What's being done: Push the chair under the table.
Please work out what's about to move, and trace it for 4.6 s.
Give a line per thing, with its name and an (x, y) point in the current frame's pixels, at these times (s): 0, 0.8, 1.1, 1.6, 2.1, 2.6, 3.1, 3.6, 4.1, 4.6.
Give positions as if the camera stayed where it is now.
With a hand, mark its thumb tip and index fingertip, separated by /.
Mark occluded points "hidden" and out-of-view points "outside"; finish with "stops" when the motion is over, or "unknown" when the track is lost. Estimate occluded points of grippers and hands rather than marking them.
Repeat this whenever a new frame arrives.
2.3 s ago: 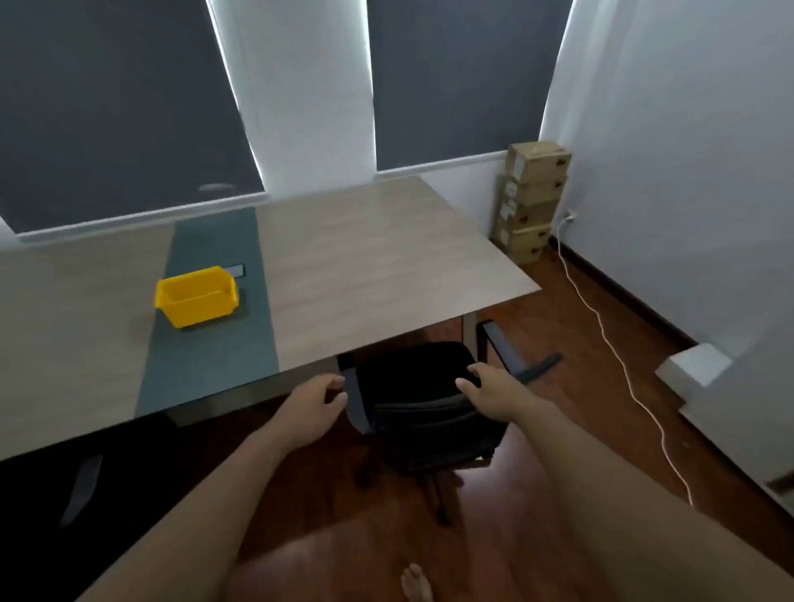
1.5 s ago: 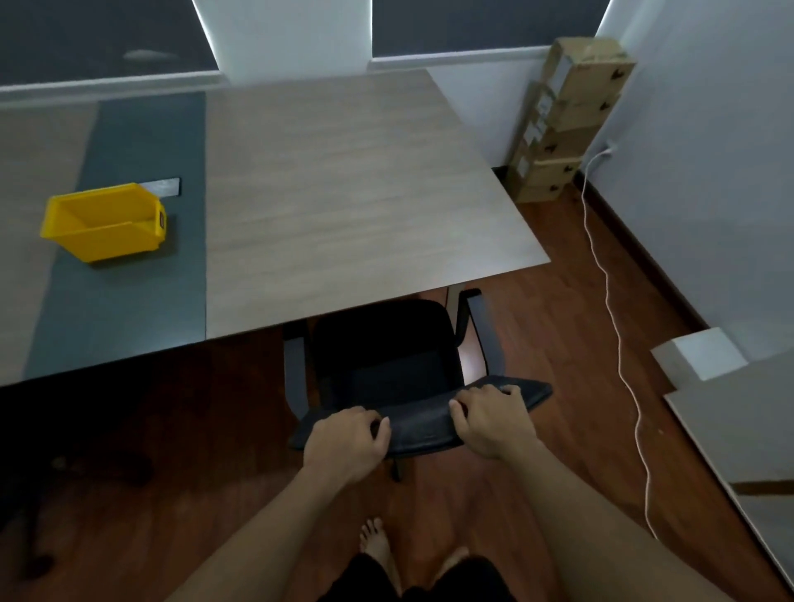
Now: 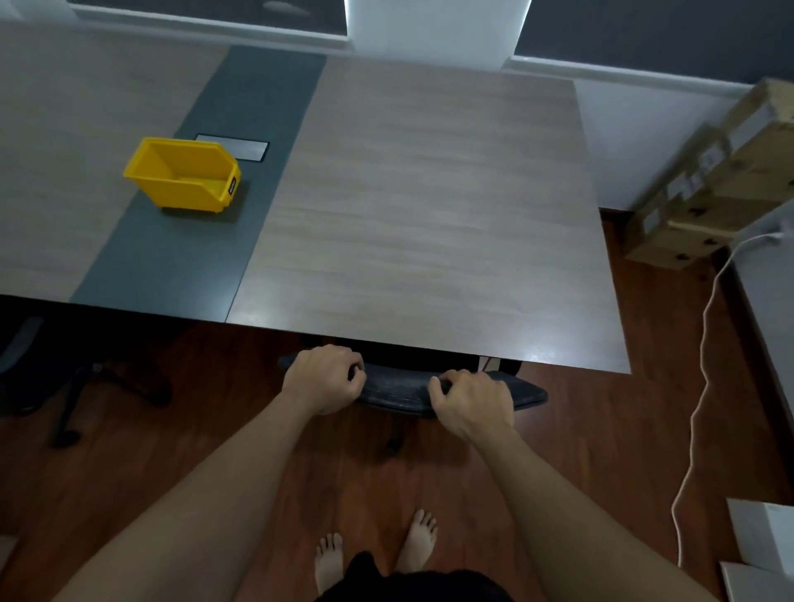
black wheeled office chair: (403, 390) (367, 357) stops
black wheeled office chair: (56, 360) (56, 360) (56, 360) (56, 360) (56, 360) (56, 360) outside outside outside outside
left hand: (361, 369)/(358, 372) (163, 424)/(155, 397) outside outside outside outside outside outside outside outside
right hand: (434, 377)/(446, 384) (247, 390)/(270, 362) (89, 428)/(133, 384) outside outside outside outside outside outside outside

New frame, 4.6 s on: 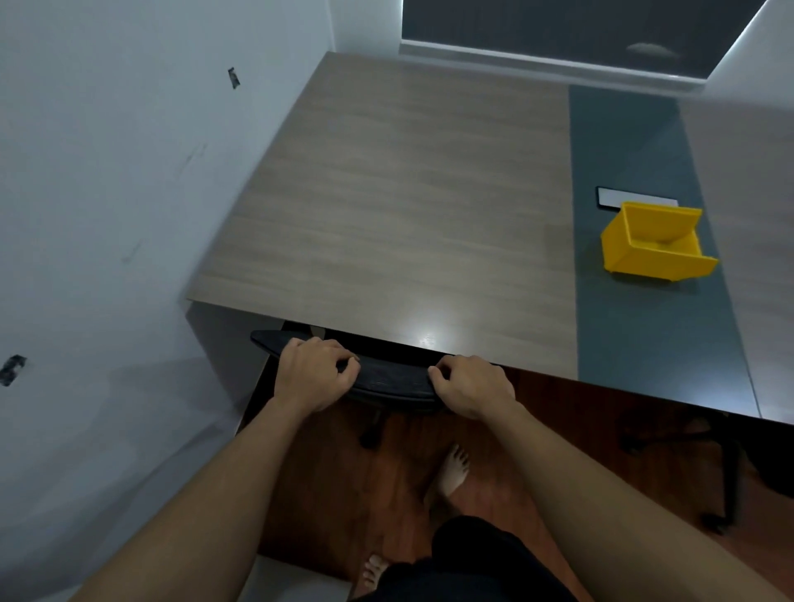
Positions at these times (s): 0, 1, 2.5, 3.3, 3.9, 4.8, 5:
long wooden table with teal stripe: (651, 261) (651, 261) (651, 261) (651, 261) (644, 261) (644, 243) (644, 242)
left hand: (353, 358)/(350, 359) (372, 348)/(368, 336) (674, 353)/(642, 321) (637, 366)/(630, 334) (632, 369)/(626, 335) (624, 349)/(620, 316) (623, 348)/(620, 314)
right hand: (432, 366)/(442, 373) (446, 348)/(456, 360) (711, 359)/(714, 343) (679, 370)/(704, 346) (677, 376)/(698, 346) (667, 356)/(688, 328) (666, 355)/(688, 327)

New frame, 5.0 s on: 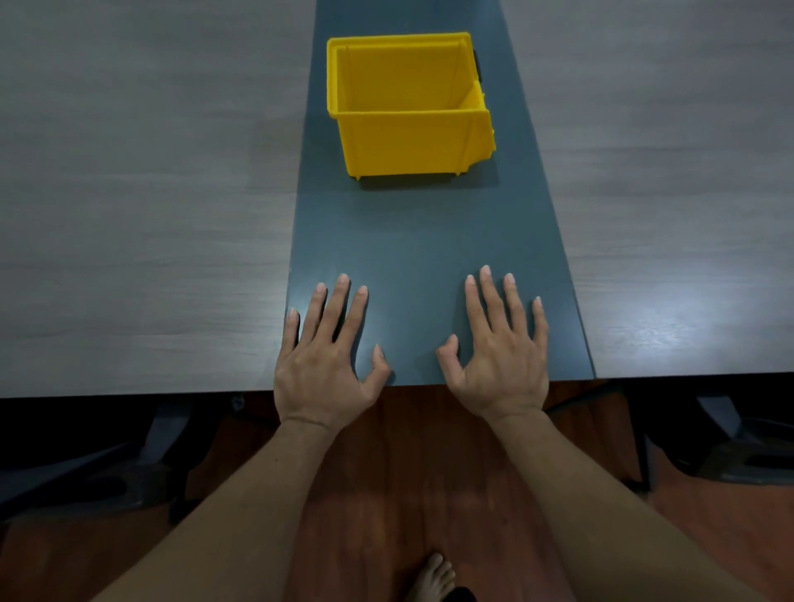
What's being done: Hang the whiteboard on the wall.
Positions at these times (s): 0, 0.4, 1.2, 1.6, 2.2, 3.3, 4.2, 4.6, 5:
left hand: (375, 348)/(356, 286) (369, 338)/(356, 282) (371, 328)/(355, 269) (366, 286)/(351, 264) (293, 336)/(257, 305) unknown
right hand: (454, 339)/(481, 280) (452, 328)/(481, 272) (443, 325)/(472, 255) (427, 298)/(480, 262) (461, 268)/(489, 211) unknown

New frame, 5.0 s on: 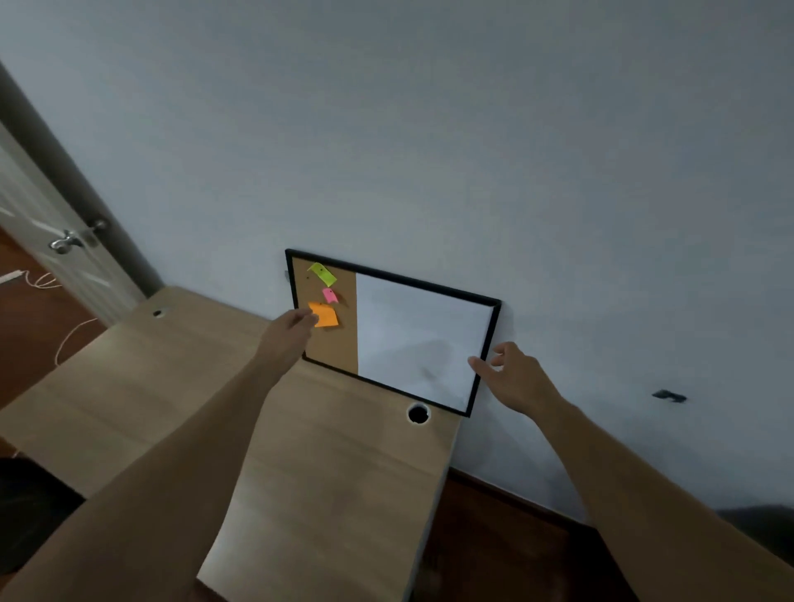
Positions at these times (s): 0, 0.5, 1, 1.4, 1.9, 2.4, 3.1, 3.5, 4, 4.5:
whiteboard with cork panel and sticky notes: (391, 333) (390, 330) (395, 333) (447, 351) (562, 393) (736, 504) (779, 533) (747, 514) (780, 460) outside
left hand: (317, 316)/(316, 317) (302, 283)/(286, 280) (303, 282)/(306, 284) (351, 287)/(350, 294) (452, 320)/(449, 324) (619, 400)/(599, 399) (679, 422)/(670, 423) (670, 406)/(660, 409) (698, 377)/(674, 381) (713, 402)/(705, 417)
right hand: (471, 356)/(496, 350) (476, 328)/(485, 336) (488, 331)/(497, 352) (559, 353)/(564, 371) (757, 428)/(765, 440) outside outside outside outside outside

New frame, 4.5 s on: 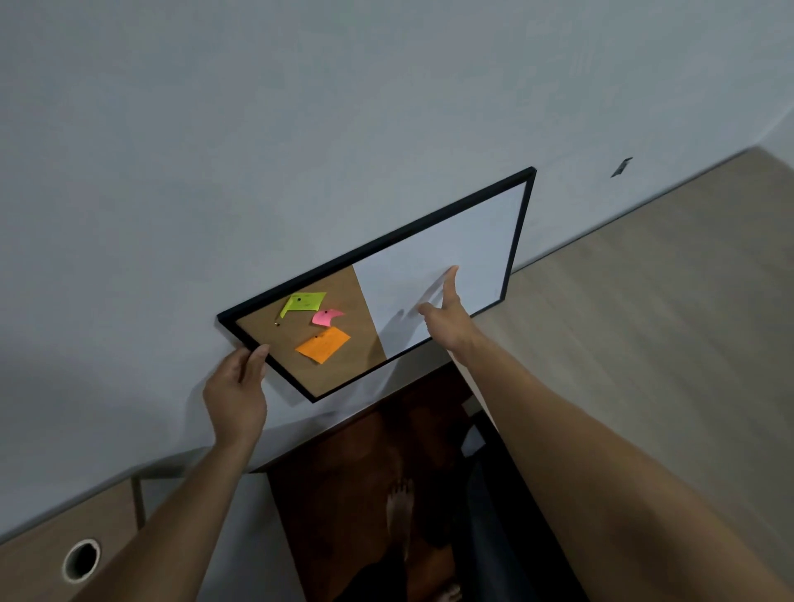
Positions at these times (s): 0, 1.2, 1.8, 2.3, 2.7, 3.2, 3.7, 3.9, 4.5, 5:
whiteboard with cork panel and sticky notes: (397, 292) (544, 230) (549, 228) (536, 228) (536, 228) (536, 228) (536, 228) (536, 228) hidden hidden
left hand: (263, 349)/(269, 367) (438, 278)/(432, 299) (451, 272)/(443, 293) (466, 308)/(459, 327) (542, 357)/(526, 372) (666, 570)/(636, 557) outside outside unknown
right hand: (420, 302)/(457, 264) (479, 256)/(510, 233) (489, 267)/(503, 245) (536, 319)/(551, 312) (640, 427)/(645, 419) outside outside outside unknown

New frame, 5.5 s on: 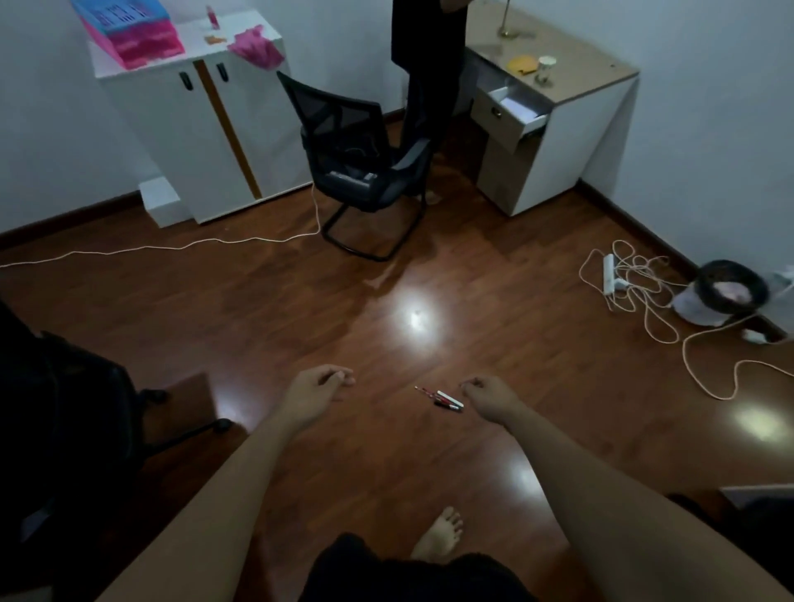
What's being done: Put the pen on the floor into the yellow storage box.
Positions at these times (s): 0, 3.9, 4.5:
pink patterned pen: (424, 391) (424, 327) (274, 396)
white marker pen: (450, 398) (453, 288) (303, 355)
left hand: (339, 378)/(347, 379) (409, 333)/(401, 337) (264, 423)/(265, 432)
right hand: (467, 388)/(467, 401) (456, 305)/(459, 305) (318, 366)/(315, 362)

